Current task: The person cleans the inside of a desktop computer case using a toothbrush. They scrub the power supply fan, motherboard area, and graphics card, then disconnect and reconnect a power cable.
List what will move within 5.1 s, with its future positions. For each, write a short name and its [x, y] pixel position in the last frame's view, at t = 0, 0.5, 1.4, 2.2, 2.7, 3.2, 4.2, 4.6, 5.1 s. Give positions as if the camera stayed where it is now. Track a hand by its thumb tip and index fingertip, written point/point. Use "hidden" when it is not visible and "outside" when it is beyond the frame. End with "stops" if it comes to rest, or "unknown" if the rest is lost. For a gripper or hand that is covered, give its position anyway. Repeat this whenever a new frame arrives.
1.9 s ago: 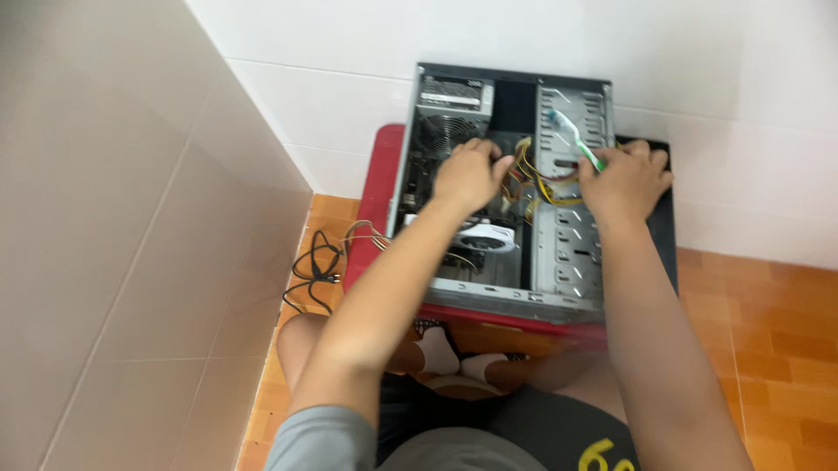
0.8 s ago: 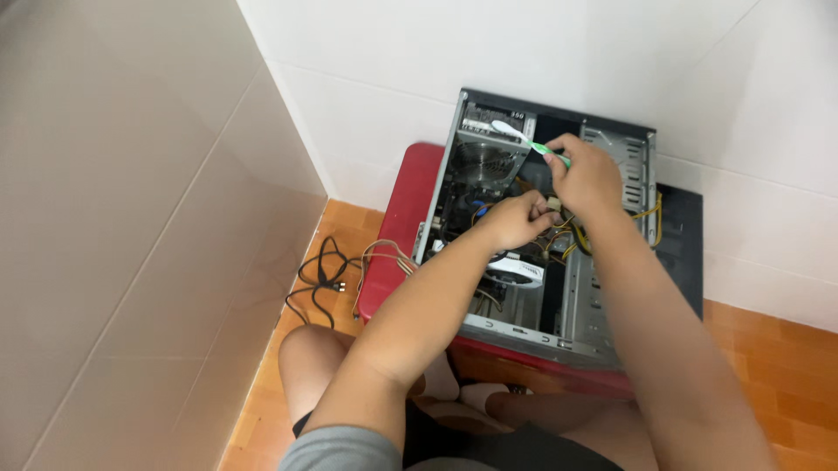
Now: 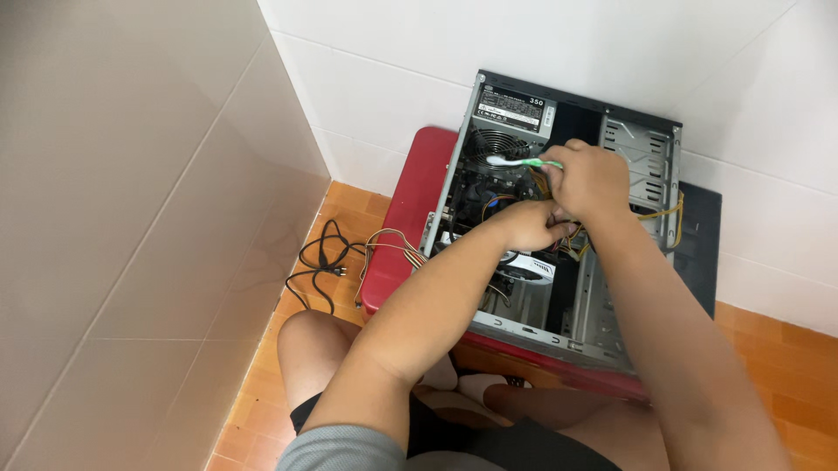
green and white toothbrush: [529, 162] [525, 162] [510, 167] [525, 167] [519, 171] [515, 172] [545, 165] [577, 164] [644, 249]
bundle of multicolored power cables: [574, 238] [571, 240] [563, 245] [569, 242] [572, 241] [572, 244] [570, 226] stops
right hand: [550, 169]/[546, 166] [540, 167]/[538, 166] [529, 170]/[531, 175] [548, 170]/[548, 171] [540, 175]/[543, 179] [541, 179]/[544, 181] [576, 171]/[565, 171] [608, 186]/[598, 168] [657, 296]/[661, 264]

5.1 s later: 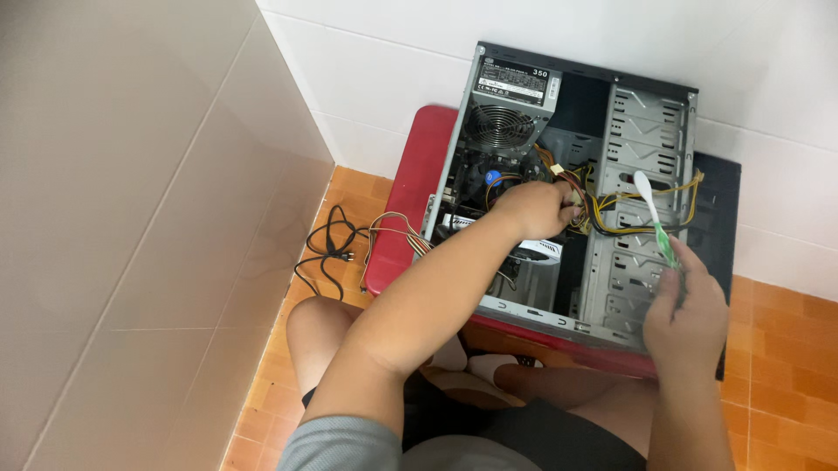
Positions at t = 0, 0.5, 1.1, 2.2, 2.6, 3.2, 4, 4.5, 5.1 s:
left hand: [576, 211]/[566, 204] [537, 208]/[515, 188] [497, 244]/[491, 217] [471, 218]/[499, 213] [473, 216]/[496, 209] [472, 220]/[497, 214] [483, 297]/[472, 253] [447, 236]/[469, 238] [455, 270]/[446, 275]
right hand: [671, 274]/[675, 241] [655, 276]/[640, 249] [631, 270]/[637, 243] [619, 272]/[637, 248] [619, 275]/[637, 250] [622, 270]/[637, 248] stops

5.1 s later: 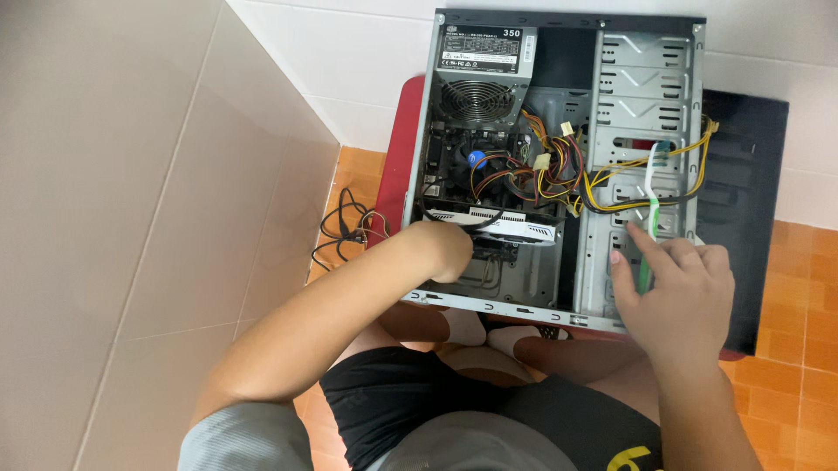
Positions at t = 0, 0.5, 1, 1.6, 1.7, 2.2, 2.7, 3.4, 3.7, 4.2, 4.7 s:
left hand: [445, 265]/[439, 270] [448, 263]/[439, 271] [441, 253]/[445, 259] [464, 259]/[463, 263] [465, 258]/[463, 259] [460, 262]/[463, 260] [463, 261]/[465, 258] [465, 263]/[461, 262] [470, 260]/[464, 258] [475, 257]/[468, 253] [476, 252]/[469, 251]

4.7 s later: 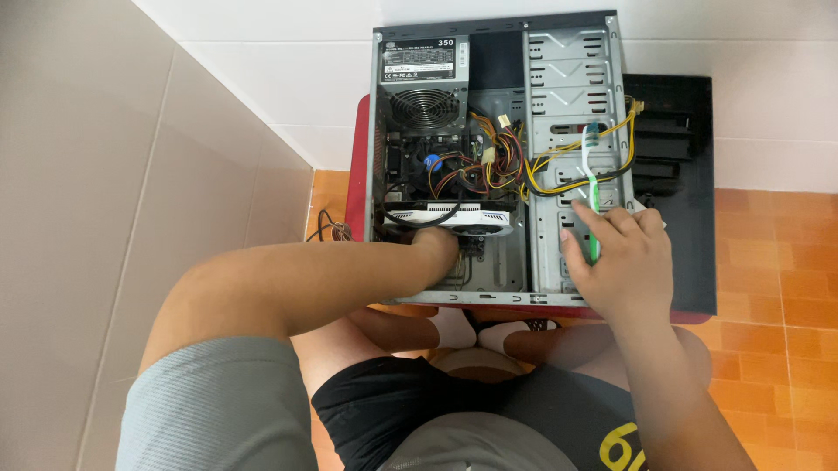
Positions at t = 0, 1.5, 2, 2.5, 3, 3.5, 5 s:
green and white toothbrush: [593, 190] [595, 190] [595, 195] [593, 194] [592, 194] [594, 190] [531, 240]
thin multicolored cable with black connector: [340, 230] [339, 229] [337, 230] [337, 244] [344, 285] [316, 263] [361, 274]
left hand: [447, 253]/[440, 254] [445, 252]/[439, 252] [442, 266]/[438, 263] [441, 266]/[448, 255] [330, 213]/[329, 200] [175, 219]/[194, 207] [328, 249]/[333, 234]
right hand: [567, 232]/[575, 209] [570, 235]/[576, 211] [568, 239]/[576, 213] [569, 240]/[578, 215] [568, 237]/[576, 211] [590, 232]/[577, 207] [551, 275]/[551, 246]

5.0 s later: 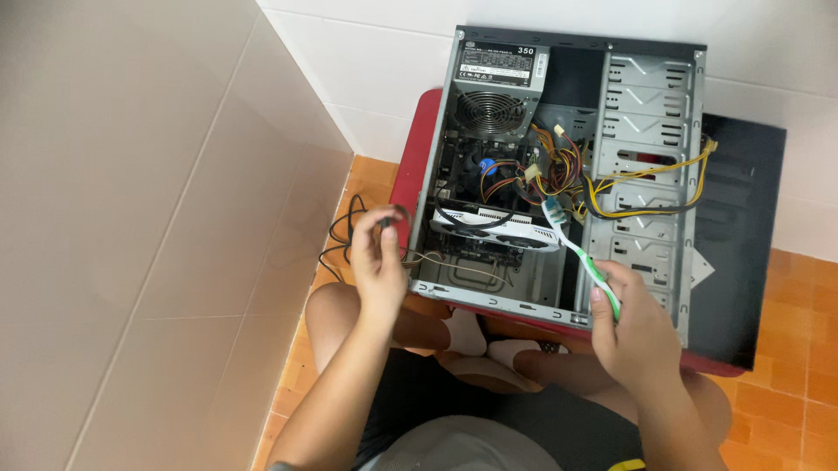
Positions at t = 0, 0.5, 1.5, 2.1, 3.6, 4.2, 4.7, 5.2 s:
green and white toothbrush: [583, 256] [547, 251] [486, 252] [489, 252] [491, 251] [488, 249] [494, 252] [574, 176]
thin multicolored cable with black connector: [414, 258] [411, 257] [419, 257] [448, 216] stops
left hand: [387, 228]/[394, 214] [382, 250]/[381, 240] [433, 154]/[440, 148] [480, 103]/[482, 102] stops
right hand: [599, 294]/[602, 266] [580, 276]/[576, 263] [512, 258]/[512, 252] [515, 259]/[519, 265] [519, 256]/[528, 263] [524, 249]/[521, 254] [511, 253]/[510, 251] [609, 187]/[590, 180]

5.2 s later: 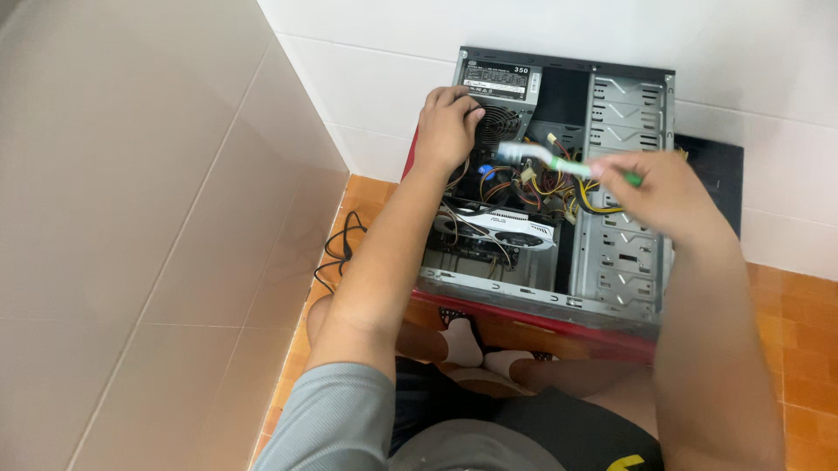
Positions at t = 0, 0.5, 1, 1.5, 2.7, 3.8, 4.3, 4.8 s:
green and white toothbrush: [566, 165] [569, 129] [558, 143] [565, 141] [569, 139] [561, 150] [576, 141] [571, 141]
thin multicolored cable with black connector: [452, 213] [455, 201] [462, 192] [472, 190] [470, 198] [467, 197] [470, 196] [472, 184]
left hand: [480, 110]/[477, 112] [501, 140]/[507, 128] [511, 130]/[509, 127] [517, 138]/[514, 129] [515, 139]/[516, 127] [508, 153]/[510, 149] [513, 156]/[509, 146] [517, 148]/[507, 134]
right hand: [596, 173]/[579, 169] [595, 148]/[584, 142] [575, 149]/[576, 145] [584, 148]/[580, 146] [588, 147]/[583, 150] [581, 154]/[579, 151] [595, 145]/[593, 150] [586, 145]/[593, 151]

